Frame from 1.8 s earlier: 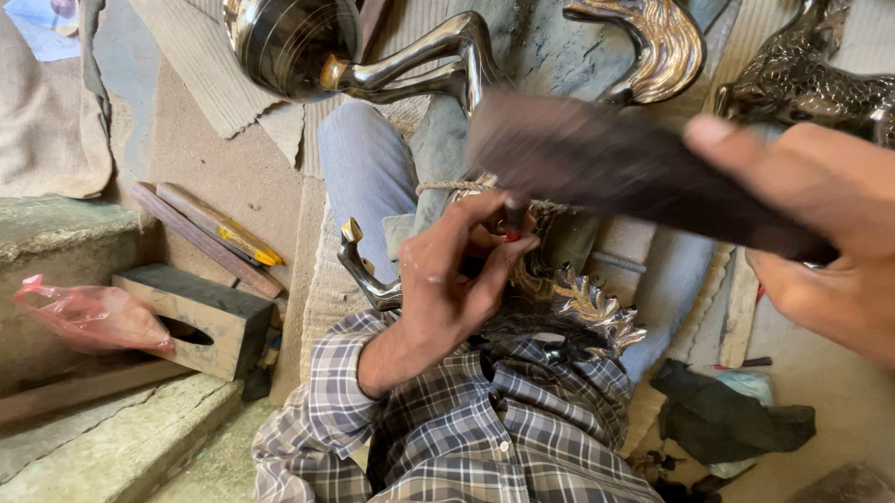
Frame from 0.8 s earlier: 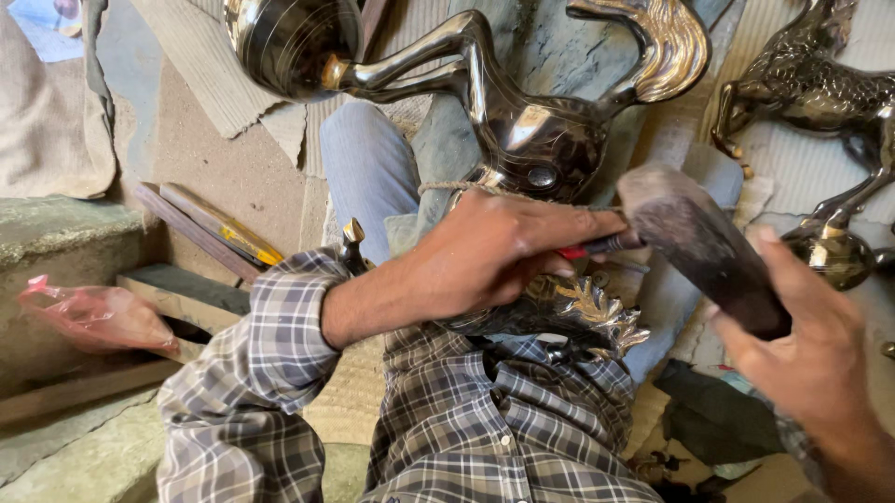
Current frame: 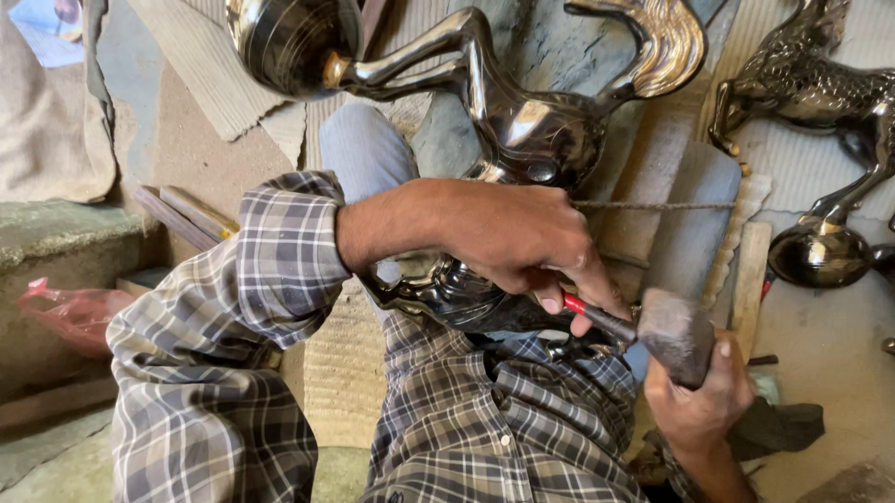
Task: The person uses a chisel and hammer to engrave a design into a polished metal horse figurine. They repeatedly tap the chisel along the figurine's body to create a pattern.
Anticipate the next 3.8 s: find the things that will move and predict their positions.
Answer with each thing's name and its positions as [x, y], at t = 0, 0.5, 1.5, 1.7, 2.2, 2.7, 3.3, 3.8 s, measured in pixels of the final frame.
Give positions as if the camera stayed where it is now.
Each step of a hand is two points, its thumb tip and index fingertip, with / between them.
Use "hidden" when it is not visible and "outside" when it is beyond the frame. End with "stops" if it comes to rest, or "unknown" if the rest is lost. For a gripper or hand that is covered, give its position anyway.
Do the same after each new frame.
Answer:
red-banded chisel: [587, 312] [601, 297] [564, 250] [568, 250] [571, 284] [564, 321] [582, 293] [578, 278]
dark wooden mallet: [678, 335] [783, 401] [727, 303] [795, 323] [694, 313] [751, 410] [782, 412] [732, 324]
left hand: [568, 305]/[631, 312] [567, 304]/[643, 311] [547, 259]/[593, 228] [547, 266]/[598, 231] [550, 297]/[619, 278] [536, 305]/[598, 335] [550, 292]/[621, 301] [548, 278]/[621, 272]
right hand: [666, 348]/[746, 339] [680, 350]/[807, 370] [664, 341]/[758, 316] [691, 340]/[788, 340] [674, 348]/[742, 339] [666, 350]/[719, 356] [703, 352]/[836, 382] [694, 328]/[758, 318]

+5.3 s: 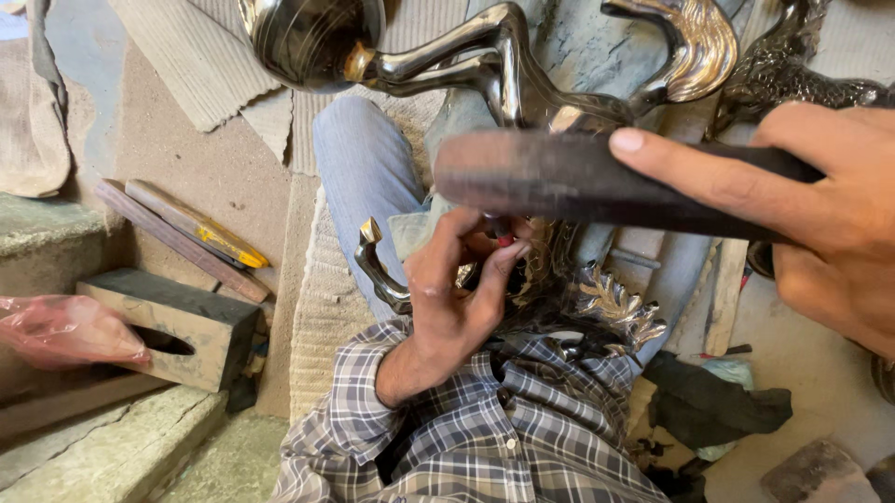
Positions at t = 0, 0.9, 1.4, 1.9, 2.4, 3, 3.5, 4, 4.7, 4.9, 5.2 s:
red-banded chisel: [502, 235] [494, 202] [484, 260] [518, 144] [646, 180] [650, 189] [645, 188] [621, 152] [644, 215] [639, 235] [635, 243]
dark wooden mallet: [622, 179] [637, 167] [675, 214] [817, 312] [806, 304] [815, 326] [819, 253] [852, 145] [806, 284] [795, 313] [752, 330]
polished metal horse figurine with golden tail: [548, 231] [548, 231] [538, 202] [537, 232] stops
thin twisted rope: hidden [572, 204] [576, 265] [594, 253] stops
left hand: [516, 240]/[496, 206] [452, 217]/[487, 173] [427, 260]/[476, 235] [527, 176]/[540, 110] [631, 198]/[699, 142] [603, 189]/[711, 155] [599, 192]/[692, 157] [610, 180]/[655, 110] [588, 205]/[692, 197] [590, 229]/[680, 224] [586, 242]/[678, 239]
right hand: [759, 195]/[659, 132] [625, 271]/[647, 184] [659, 286]/[667, 219] [709, 284]/[783, 267] [688, 312]/[740, 298] [719, 330]/[832, 318] [745, 298]/[854, 251] [771, 254]/[794, 249] [690, 310]/[791, 273] [683, 321]/[786, 298] [699, 327]/[807, 324]

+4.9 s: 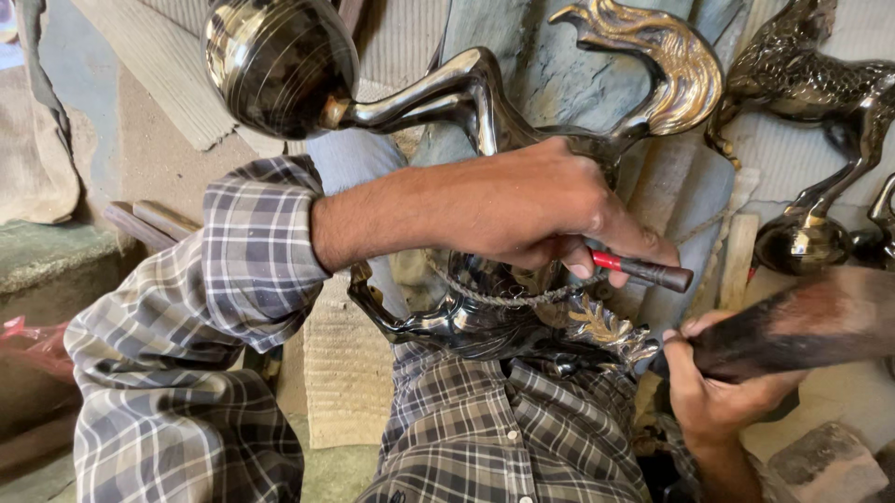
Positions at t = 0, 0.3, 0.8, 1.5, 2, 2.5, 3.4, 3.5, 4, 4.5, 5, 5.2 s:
red-banded chisel: [625, 265] [621, 273] [624, 212] [618, 223] [603, 205] [540, 176] [597, 211] [596, 213] [599, 222] [609, 248] [605, 276] [593, 296]
dark wooden mallet: [790, 328] [747, 343] [804, 312] [804, 347] [824, 217] [836, 70] [842, 250] [847, 295] [764, 230] [817, 289] [736, 320] [710, 339]
left hand: [578, 257]/[665, 256] [574, 270]/[663, 273] [590, 228]/[667, 191] [564, 214]/[666, 198] [578, 217]/[640, 171] [545, 198]/[539, 132] [575, 229]/[623, 183] [573, 230]/[624, 183] [581, 240]/[640, 197] [567, 249]/[654, 228] [563, 265]/[638, 268] [569, 294]/[635, 305]
right hand: [679, 331]/[780, 315] [695, 337]/[800, 343] [694, 326]/[810, 324] [738, 312]/[863, 287] [731, 288]/[824, 205] [774, 209]/[784, 123] [768, 290]/[795, 289] [790, 291]/[814, 297] [750, 320]/[787, 280] [704, 328]/[791, 281] [718, 331]/[800, 332] [701, 343]/[764, 344]

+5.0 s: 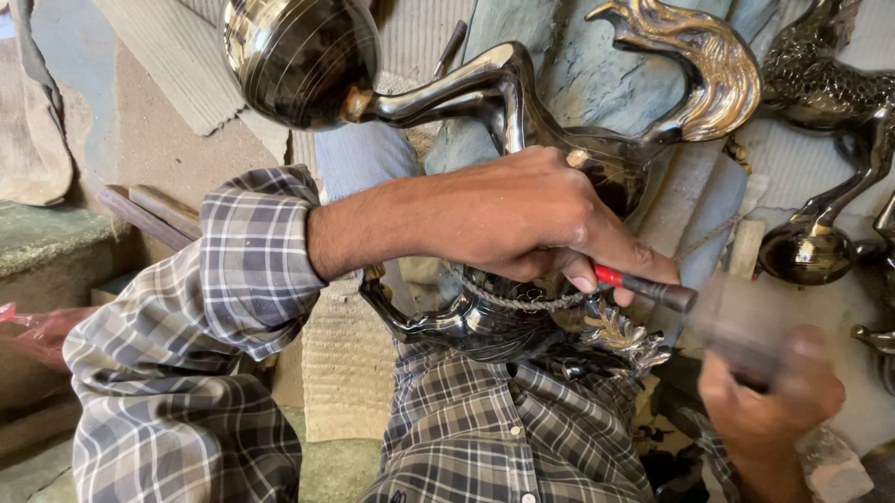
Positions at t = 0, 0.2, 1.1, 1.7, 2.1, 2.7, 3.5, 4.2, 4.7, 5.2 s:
red-banded chisel: [626, 282] [613, 303] [601, 204] [594, 198] [557, 189] [517, 201] [508, 206] [543, 202] [547, 207] [560, 210]
dark wooden mallet: [748, 328] [722, 347] [861, 229] [747, 149] [700, 146] [775, 59] [661, 91] [712, 91] [724, 157] [716, 156]
left hand: [582, 270]/[662, 276] [588, 299]/[658, 314] [587, 228]/[630, 171] [576, 216]/[619, 160] [563, 206]/[562, 146] [535, 219]/[509, 171] [531, 222]/[494, 177] [553, 220]/[538, 166] [555, 229]/[546, 163] [563, 231]/[570, 172]
right hand: [729, 339]/[815, 344] [710, 350]/[779, 354] [781, 283]/[836, 255] [761, 253]/[796, 159] [788, 230]/[800, 114] [796, 196]/[786, 77] [778, 190]/[746, 81] [799, 208]/[762, 109] [809, 240]/[782, 214] [807, 255]/[803, 168]

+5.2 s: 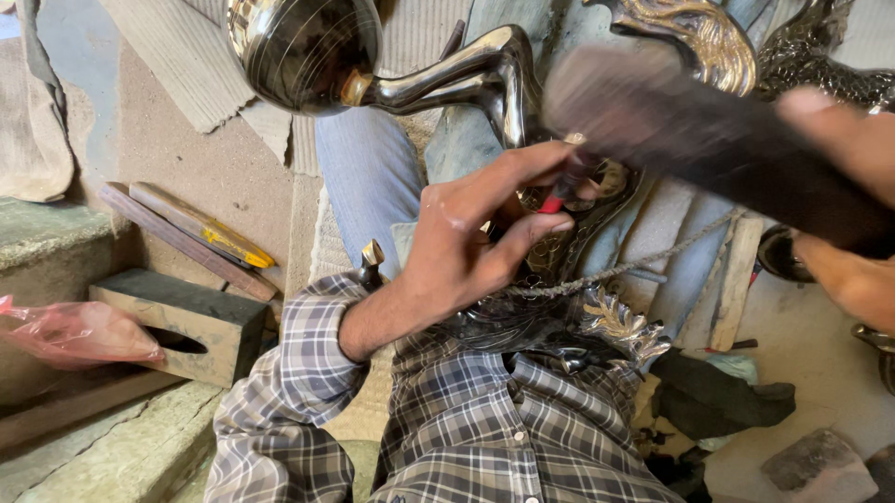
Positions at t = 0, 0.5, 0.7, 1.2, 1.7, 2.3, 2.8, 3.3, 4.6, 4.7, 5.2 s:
red-banded chisel: [559, 193] [591, 211] [602, 217] [617, 258] [608, 292] [635, 257] [622, 294] [620, 295] [550, 218] [554, 211] [601, 225]
dark wooden mallet: [713, 147] [862, 275] [834, 190] [810, 337] [715, 326] [780, 351] [779, 409] [714, 326] [689, 162] [697, 155] [780, 185]
left hand: [563, 215]/[569, 153] [580, 230]/[614, 177] [581, 231]/[631, 187] [577, 249]/[664, 239] [572, 270]/[655, 290] [604, 265]/[692, 246] [589, 277]/[671, 296] [582, 286]/[675, 305] [552, 230]/[550, 177] [556, 227]/[557, 170] [588, 239]/[630, 190]
right hand: [806, 244]/[800, 157] [777, 260]/[816, 235] [763, 295]/[801, 248] [728, 321]/[867, 296] [711, 345]/[801, 352] [698, 316]/[780, 311] [722, 369]/[775, 363] [717, 324]/[759, 331] [781, 210]/[784, 171] [779, 213]/[781, 172] [755, 283]/[776, 238]

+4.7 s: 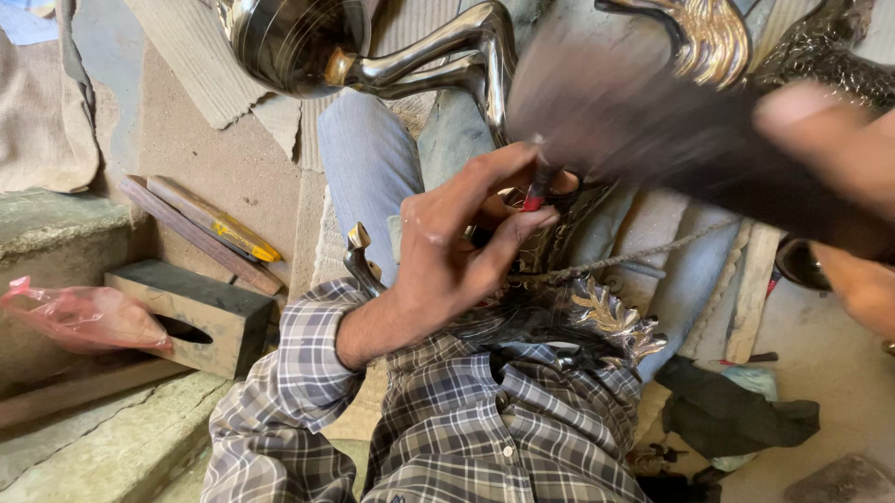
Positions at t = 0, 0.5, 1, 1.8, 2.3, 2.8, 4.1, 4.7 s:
red-banded chisel: [536, 193] [585, 207] [609, 260] [627, 282] [621, 259] [623, 237] [545, 206] [610, 207]
dark wooden mallet: [699, 147] [789, 178] [719, 282] [785, 386] [793, 302] [806, 251] [689, 158] [793, 183]
left hand: [539, 211]/[536, 149] [573, 223]/[613, 170] [585, 264]/[654, 249] [593, 279]/[679, 286] [592, 252]/[655, 247] [578, 245]/[662, 207] [544, 217]/[537, 170] [590, 229]/[637, 171]
right hand: [787, 207]/[787, 162] [762, 282]/[784, 233] [704, 317]/[829, 316] [710, 326]/[860, 361] [698, 316]/[816, 315] [715, 303]/[829, 265] [791, 237]/[790, 149] [768, 289]/[821, 176]

